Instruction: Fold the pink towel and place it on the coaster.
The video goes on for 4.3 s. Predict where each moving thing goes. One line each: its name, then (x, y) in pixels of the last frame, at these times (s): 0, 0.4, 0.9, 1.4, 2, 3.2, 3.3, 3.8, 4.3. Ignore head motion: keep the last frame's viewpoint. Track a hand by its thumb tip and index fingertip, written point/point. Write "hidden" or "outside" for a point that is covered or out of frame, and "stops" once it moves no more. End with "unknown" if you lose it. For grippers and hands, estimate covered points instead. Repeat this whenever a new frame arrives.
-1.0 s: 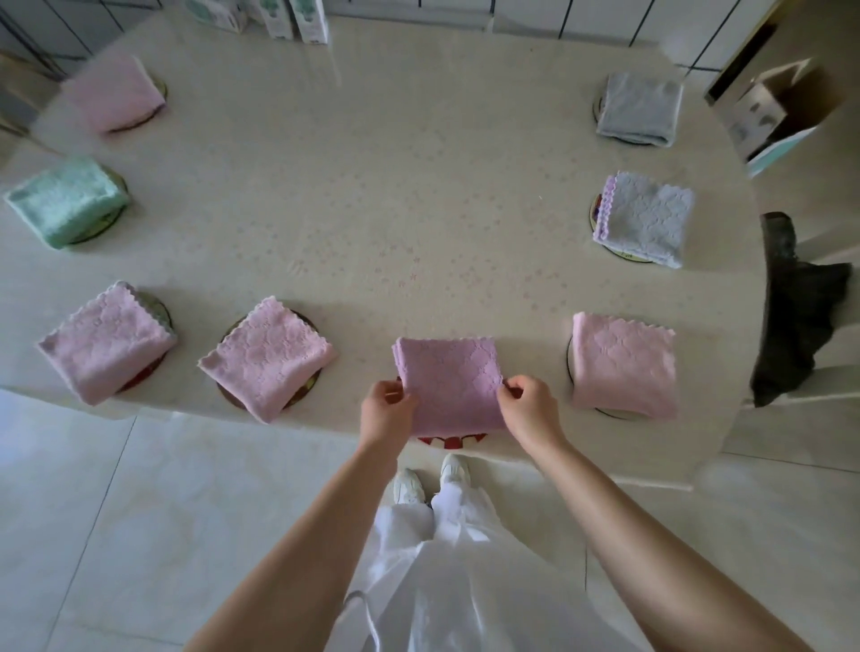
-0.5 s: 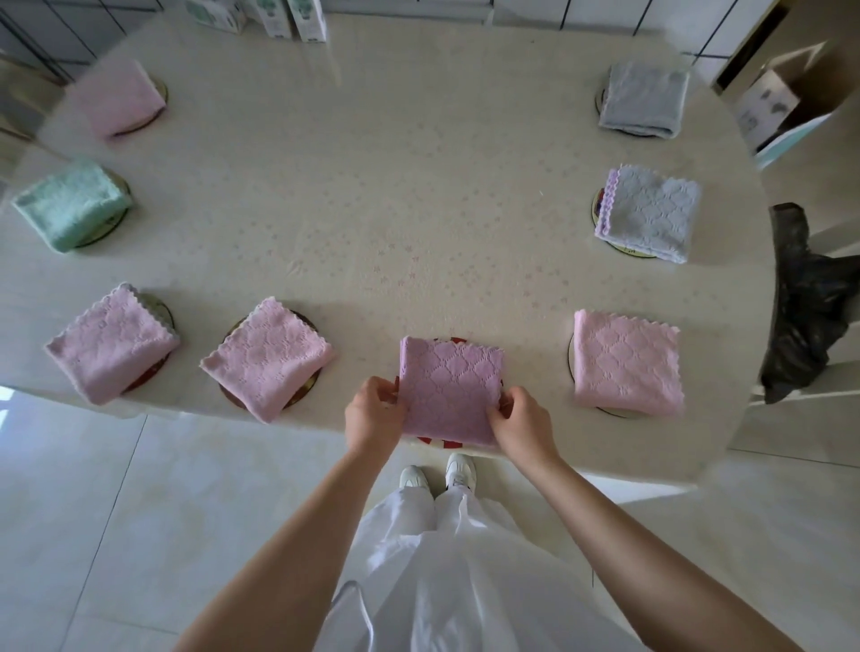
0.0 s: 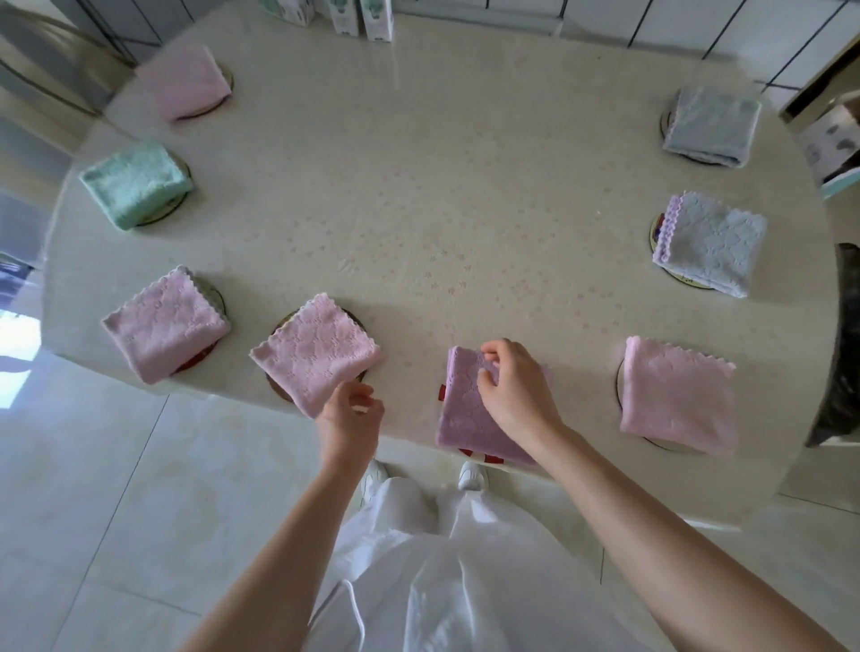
pink towel: (316, 354) (308, 351) (305, 352) (314, 331) (312, 350) (331, 348) stops
pink towel: (165, 324) (165, 324) (165, 324) (165, 324) (165, 324) (194, 332) (196, 331) (201, 323) (216, 337)
left hand: (372, 401)/(370, 393) (293, 401)/(284, 401) (311, 406)/(296, 414) (270, 367)/(266, 358) (244, 379)/(242, 370) (136, 375)/(147, 370) (140, 375)/(144, 367) (107, 341)/(110, 323) (115, 339)/(111, 335)
right hand: (485, 367)/(485, 350) (360, 345)/(370, 329) (338, 366)/(368, 333) (342, 359)/(344, 357) (352, 356)/(366, 342) (182, 338)/(219, 301) (183, 328)/(221, 301) (174, 326)/(192, 321) (191, 342)/(202, 341)

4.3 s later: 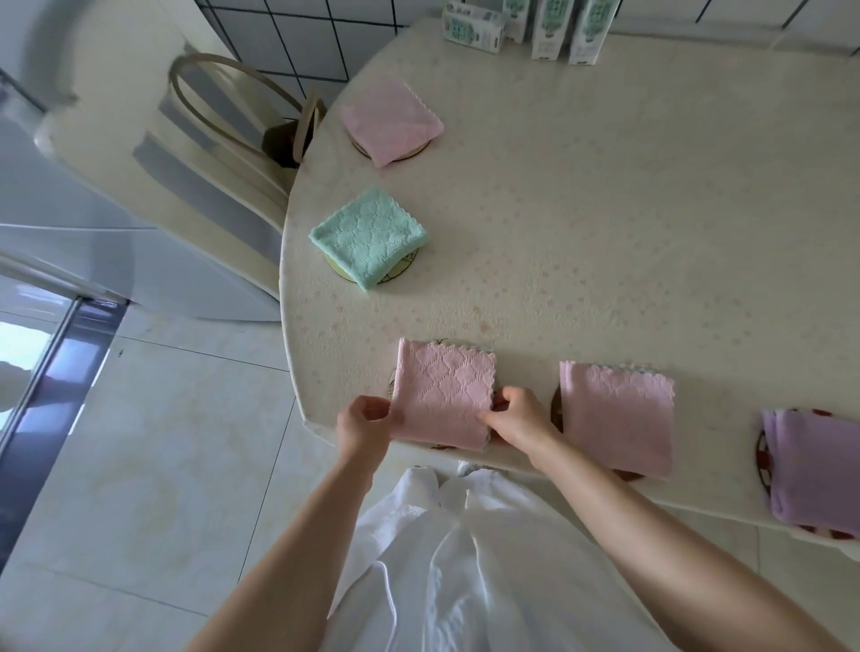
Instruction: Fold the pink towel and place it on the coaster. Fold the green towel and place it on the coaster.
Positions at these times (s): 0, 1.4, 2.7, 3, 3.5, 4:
pink towel: (443, 393) (472, 439) (472, 439) (472, 439) (472, 439) hidden
left hand: (399, 415)/(392, 410) (366, 273)/(362, 274) (332, 252)/(324, 246) (333, 204)/(334, 193) (376, 134)/(362, 157) (378, 151)/(370, 155)
right hand: (479, 414)/(485, 411) (405, 251)/(427, 227) (396, 265)/(409, 266) (434, 209)/(432, 211) (419, 116)/(444, 111) (419, 125)/(423, 127)

